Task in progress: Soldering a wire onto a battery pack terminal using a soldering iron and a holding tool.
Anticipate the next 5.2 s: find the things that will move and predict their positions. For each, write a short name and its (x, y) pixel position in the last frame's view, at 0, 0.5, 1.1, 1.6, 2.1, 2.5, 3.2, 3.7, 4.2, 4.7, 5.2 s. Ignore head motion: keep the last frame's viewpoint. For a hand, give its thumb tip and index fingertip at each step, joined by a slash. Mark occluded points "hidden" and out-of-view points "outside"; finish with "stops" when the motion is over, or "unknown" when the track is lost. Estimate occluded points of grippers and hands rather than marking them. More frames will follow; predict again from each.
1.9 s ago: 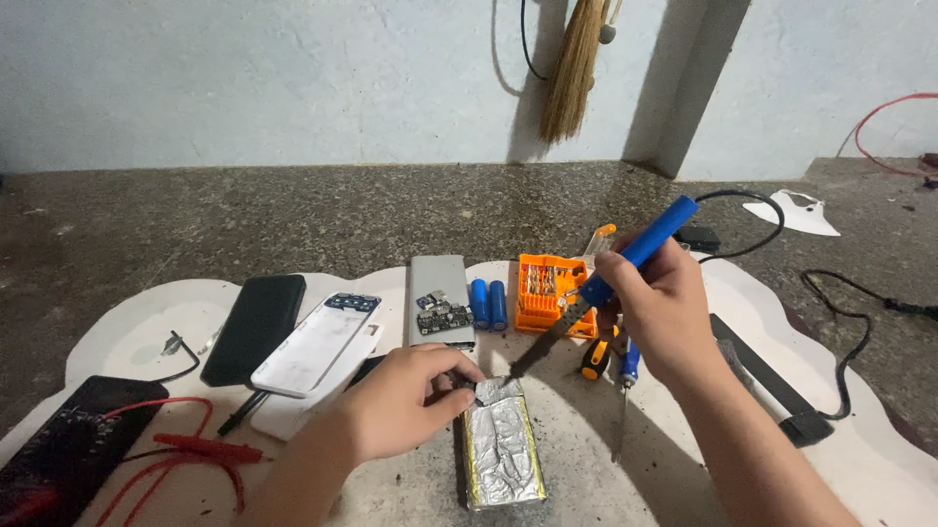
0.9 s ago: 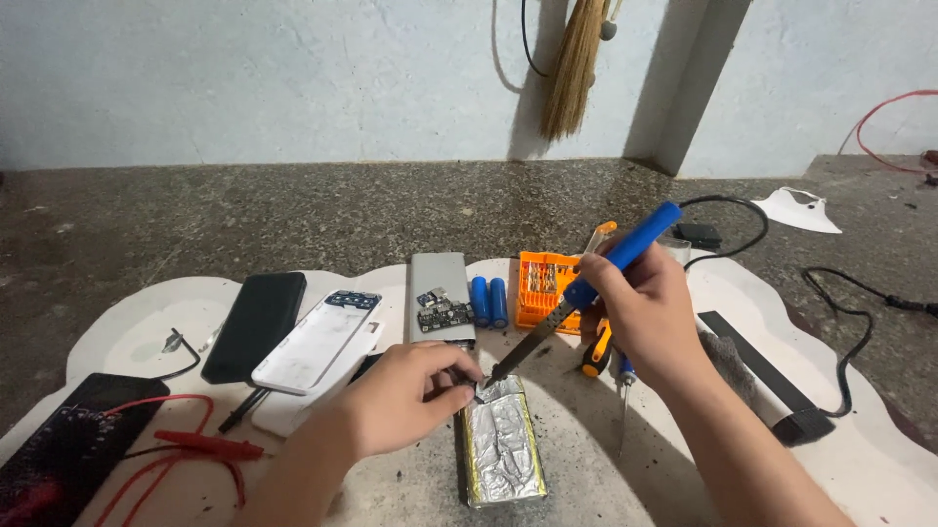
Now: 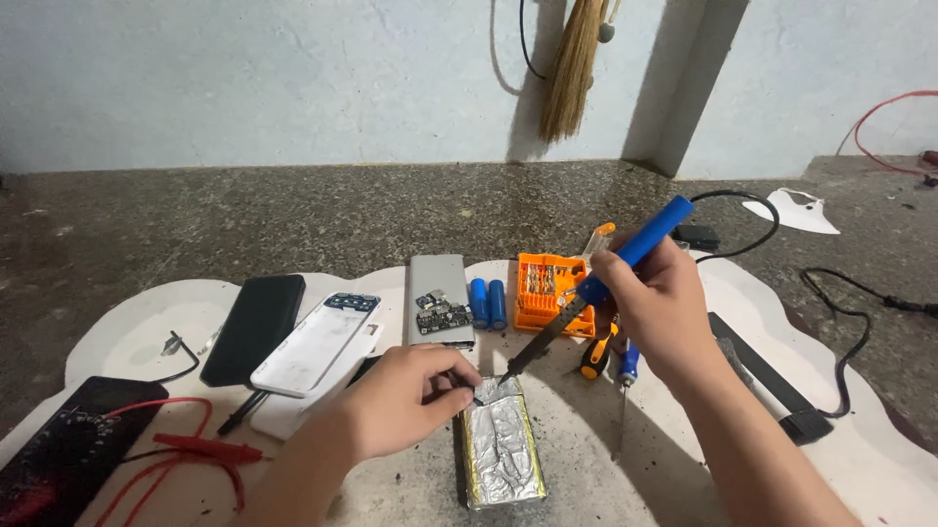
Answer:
blue soldering iron: (592, 290) (602, 286) (601, 289) (598, 295) (596, 302) (594, 309) (581, 334) (575, 331) (568, 322) (568, 316) (574, 302)
right hand: (596, 252)/(606, 265) (608, 250)/(617, 263) (603, 252)/(613, 264) (597, 257)/(607, 270) (593, 268)/(608, 276) (587, 275)/(603, 285) (570, 295)/(586, 299) (565, 294)/(579, 298) (563, 292)/(572, 296) (566, 281)/(577, 289) (576, 268)/(586, 278)

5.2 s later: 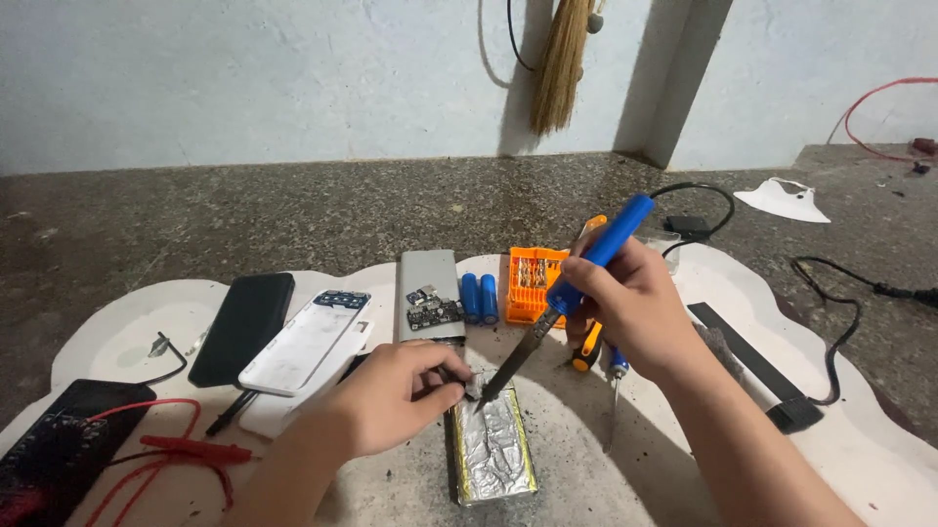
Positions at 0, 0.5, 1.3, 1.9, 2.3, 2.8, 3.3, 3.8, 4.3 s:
blue soldering iron: (564, 296) (566, 295) (587, 288) (578, 289) (572, 288) (566, 291) (572, 285) (586, 278) (584, 284)
right hand: (566, 261)/(576, 271) (565, 265)/(575, 272) (587, 250)/(598, 259) (577, 251)/(587, 265) (572, 249)/(584, 265) (567, 255)/(579, 269) (574, 247)/(582, 261) (586, 239)/(599, 257) (587, 246)/(593, 256)

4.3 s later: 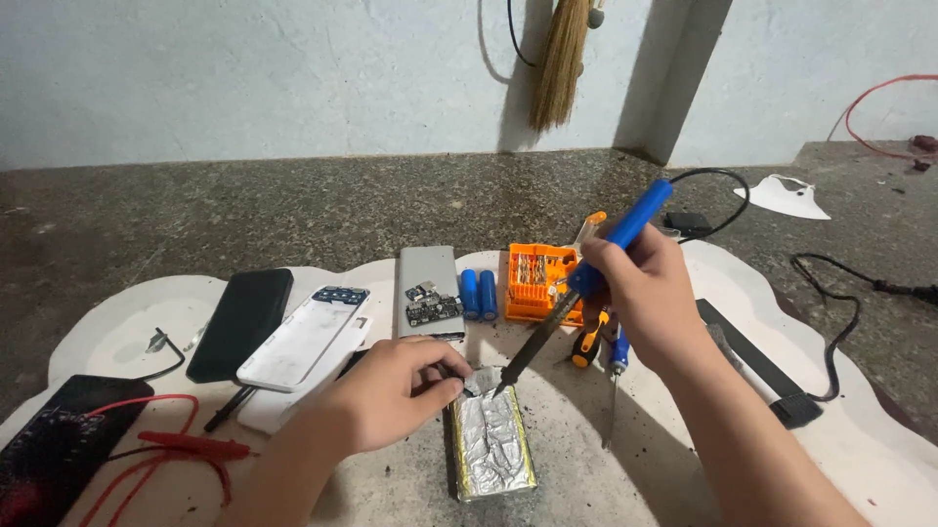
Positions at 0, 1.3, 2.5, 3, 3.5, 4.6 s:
blue soldering iron: (583, 280) (568, 293) stops
right hand: (586, 242)/(592, 252) (567, 255)/(578, 269) (575, 248)/(581, 258) stops

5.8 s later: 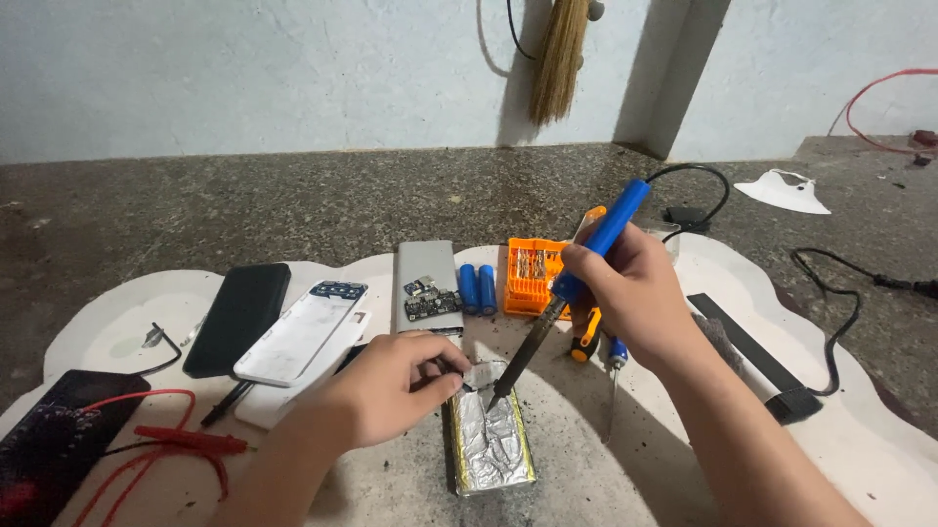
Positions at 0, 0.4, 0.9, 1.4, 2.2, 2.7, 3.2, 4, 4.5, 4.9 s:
left hand: (454, 385)/(468, 382) (453, 385)/(468, 380) (453, 384)/(468, 380) (453, 383)/(468, 379) (454, 387)/(467, 379) (455, 387)/(467, 381) (454, 388)/(467, 380) (454, 389)/(467, 381) (457, 392)/(465, 381) (465, 403)/(468, 380)
right hand: (568, 248)/(579, 261) (568, 248)/(579, 262) (571, 245)/(579, 255) (567, 248)/(578, 261) (564, 252)/(576, 263) (564, 254)/(577, 264) (559, 257)/(573, 267) (568, 251)/(579, 263) (567, 253)/(578, 263) (561, 256)/(570, 243)

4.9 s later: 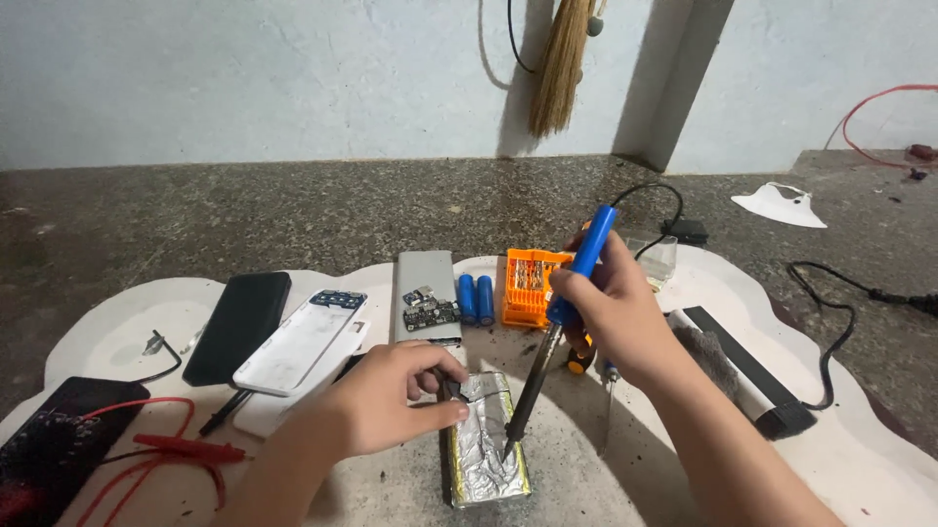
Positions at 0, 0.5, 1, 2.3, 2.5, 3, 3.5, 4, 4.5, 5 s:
right hand: (557, 269)/(566, 256) (566, 260)/(569, 269) (563, 247)/(575, 268) (581, 235)/(583, 252) (571, 241)/(573, 257) (583, 229)/(578, 257) (593, 226)/(576, 254) (581, 229)/(577, 261) (593, 226)/(585, 257) (591, 227)/(582, 254)

